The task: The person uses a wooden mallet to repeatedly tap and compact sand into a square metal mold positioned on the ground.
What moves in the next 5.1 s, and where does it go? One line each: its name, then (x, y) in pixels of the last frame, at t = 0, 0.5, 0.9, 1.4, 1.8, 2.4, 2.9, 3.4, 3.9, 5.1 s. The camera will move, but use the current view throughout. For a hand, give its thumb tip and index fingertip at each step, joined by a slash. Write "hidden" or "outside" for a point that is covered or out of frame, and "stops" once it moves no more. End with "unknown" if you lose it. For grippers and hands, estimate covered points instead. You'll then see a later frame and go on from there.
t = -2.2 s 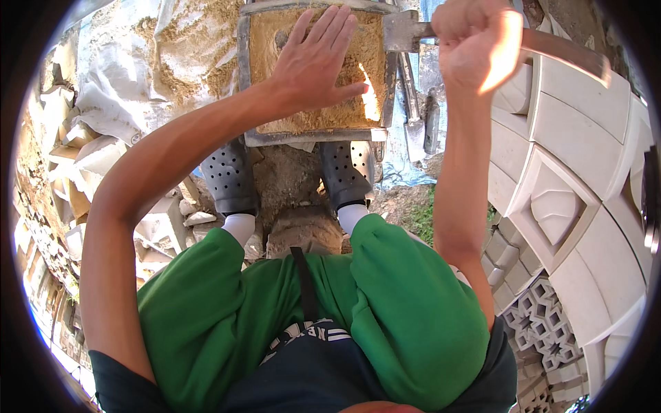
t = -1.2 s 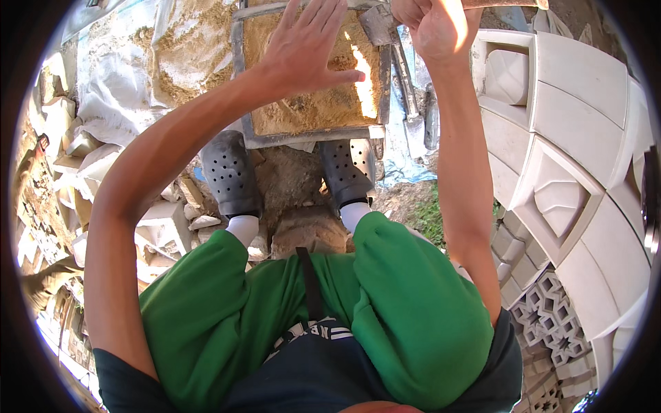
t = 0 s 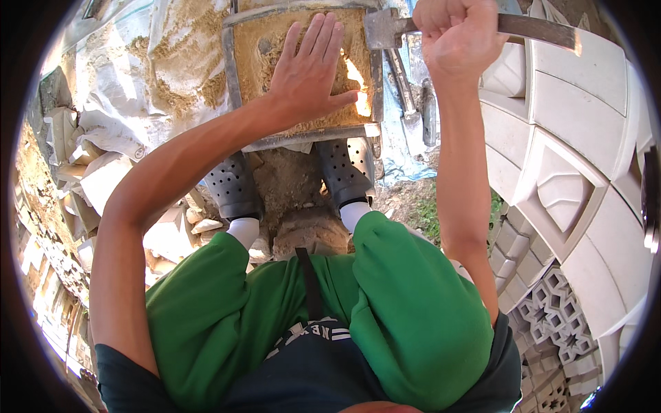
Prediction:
long-handled metal tamping mallet: (470, 25) (468, 24) (444, 14) (450, 29) (451, 11) (472, 50) (442, 6) (441, 25) (462, 18) outside
left hand: (355, 90)/(339, 23) (355, 91)/(338, 26) (364, 94)/(343, 28) (373, 85)/(340, 16) (358, 89)/(337, 22) (373, 86)/(349, 19) (368, 80)/(341, 12) (368, 77)/(334, 8) (362, 78)/(331, 6) (361, 134)/(355, 70)
right hand: outside/(470, 28) outside/(447, 21) outside/(424, 11) outside/(430, 34) outside/(434, 9) (472, 14)/(470, 54) outside/(429, 12) outside/(403, 19) outside/(423, 15) outside

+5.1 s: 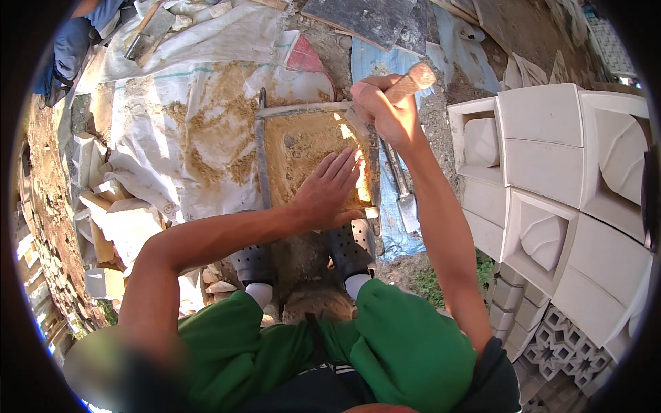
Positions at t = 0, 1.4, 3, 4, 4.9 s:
long-handled metal tamping mallet: (387, 98) (451, 167) (438, 135) (416, 108) (442, 149)
left hand: (362, 215)/(357, 162) (370, 190)/(349, 130) (362, 188)/(351, 131) (368, 220)/(358, 161) (359, 188)/(345, 134)
right hand: (352, 81)/(369, 110) (442, 133)/(438, 169) (421, 104)/(425, 138) (394, 89)/(408, 117) (434, 117)/(434, 152)

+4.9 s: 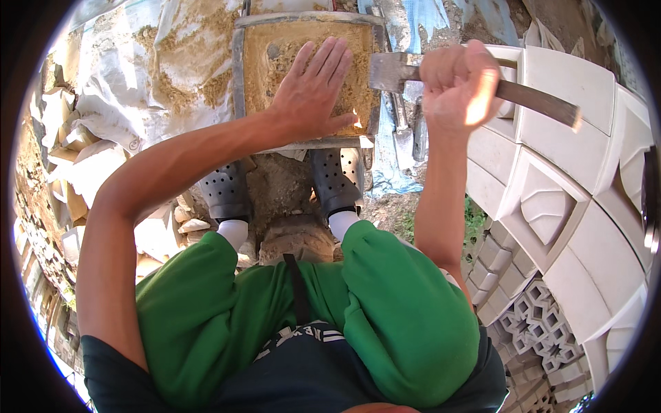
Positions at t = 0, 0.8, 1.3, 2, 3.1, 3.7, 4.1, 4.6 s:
long-handled metal tamping mallet: (475, 84) (495, 125) (492, 125) (448, 131) (445, 147) (472, 146) (493, 120) (489, 111)
left hand: (355, 114)/(345, 51) (361, 111)/(381, 69) (348, 134)/(376, 92) (343, 141)/(348, 82) (333, 175)/(353, 123) (351, 139)/(360, 85) (341, 110)/(343, 53) (355, 114)/(359, 57)
right hand: (474, 44)/(464, 86) (519, 105)/(501, 133) (508, 100)/(491, 133) (434, 89)/(425, 128) (434, 115)/(428, 148) (493, 125)/(474, 159) (501, 85)/(487, 133) (516, 88)/(495, 124)

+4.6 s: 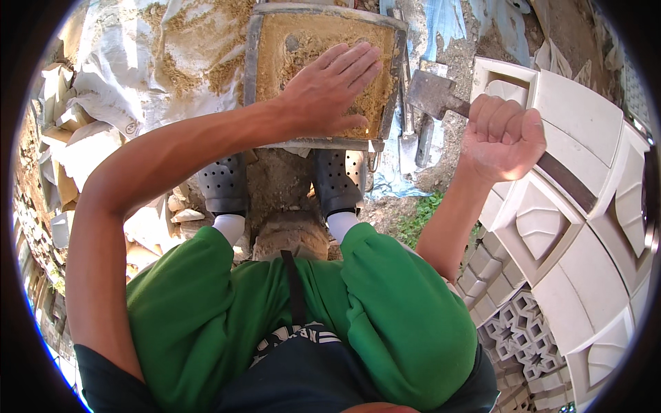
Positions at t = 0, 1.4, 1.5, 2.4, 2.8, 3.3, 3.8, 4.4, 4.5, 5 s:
long-handled metal tamping mallet: (504, 132) (522, 99) (478, 78) (471, 95) (481, 79) (480, 110) (489, 93) (494, 89) (516, 93) (485, 57)
left hand: (365, 115)/(376, 59) (356, 120)/(361, 62) unknown
right hand: (534, 115)/(508, 145) (517, 54)/(507, 99) (456, 37)/(450, 73) (467, 61)/(455, 96) (470, 43)/(459, 74) (495, 84)/(476, 118) (502, 65)/(481, 97) (480, 40)/(464, 82) (507, 49)/(495, 90) (471, 23)/(453, 51)

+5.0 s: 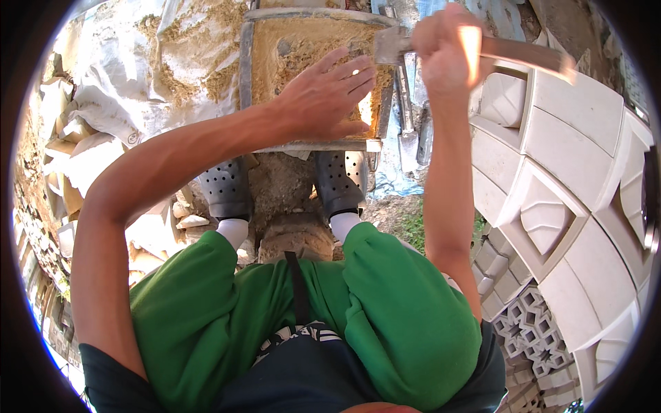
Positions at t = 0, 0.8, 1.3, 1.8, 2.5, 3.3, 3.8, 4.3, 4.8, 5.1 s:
long-handled metal tamping mallet: (473, 46) (467, 37) (499, 102) (491, 97) (489, 78) (526, 99) (465, 94) (487, 86) (517, 71) (506, 47)
left hand: (359, 121)/(371, 77) (352, 89)/(355, 42) (350, 113)/(355, 58) (368, 118)/(372, 66) (358, 135)/(370, 84) (358, 98)/(371, 49) (354, 105)/(364, 54) (348, 115)/(356, 63) (354, 131)/(362, 80) (357, 134)/(359, 81)
right hand: (455, 13)/(440, 43) outside/(442, 41) (500, 57)/(480, 103) (504, 70)/(491, 107) (502, 53)/(493, 85) (538, 70)/(519, 102) (456, 57)/(450, 100) (448, 34)/(452, 84) (487, 26)/(481, 70) (500, 1)/(482, 51)

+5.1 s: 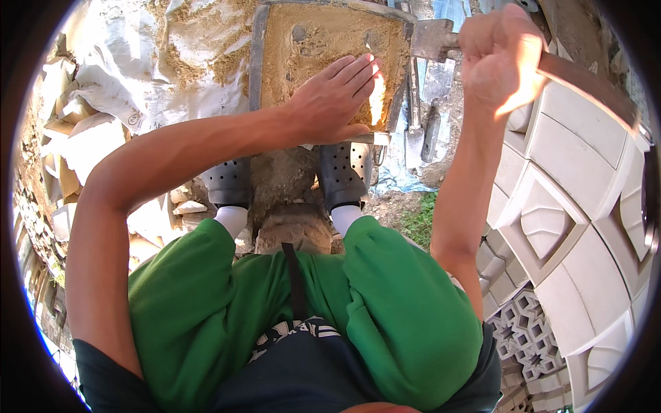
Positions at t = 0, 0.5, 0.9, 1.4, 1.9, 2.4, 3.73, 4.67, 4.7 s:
long-handled metal tamping mallet: (527, 58) (489, 36) (531, 89) (526, 95) (540, 97) (468, 112) (507, 141) (503, 137) (502, 136)
left hand: (367, 128)/(373, 76) (377, 136)/(380, 79) (374, 122)/(384, 70) (366, 118)/(371, 61) (371, 112)/(381, 54) (365, 120)/(370, 60) (351, 155)/(375, 103) (403, 87)/(419, 49) (405, 85)/(424, 45)
right hand: (526, 15)/(504, 58) (460, 5)/(449, 37) (539, 59)/(516, 90) (493, 44)/(467, 80) (529, 52)/(500, 85) (437, 71)/(437, 109) (489, 96)/(483, 136) (527, 123)/(506, 148) (525, 123)/(504, 148)

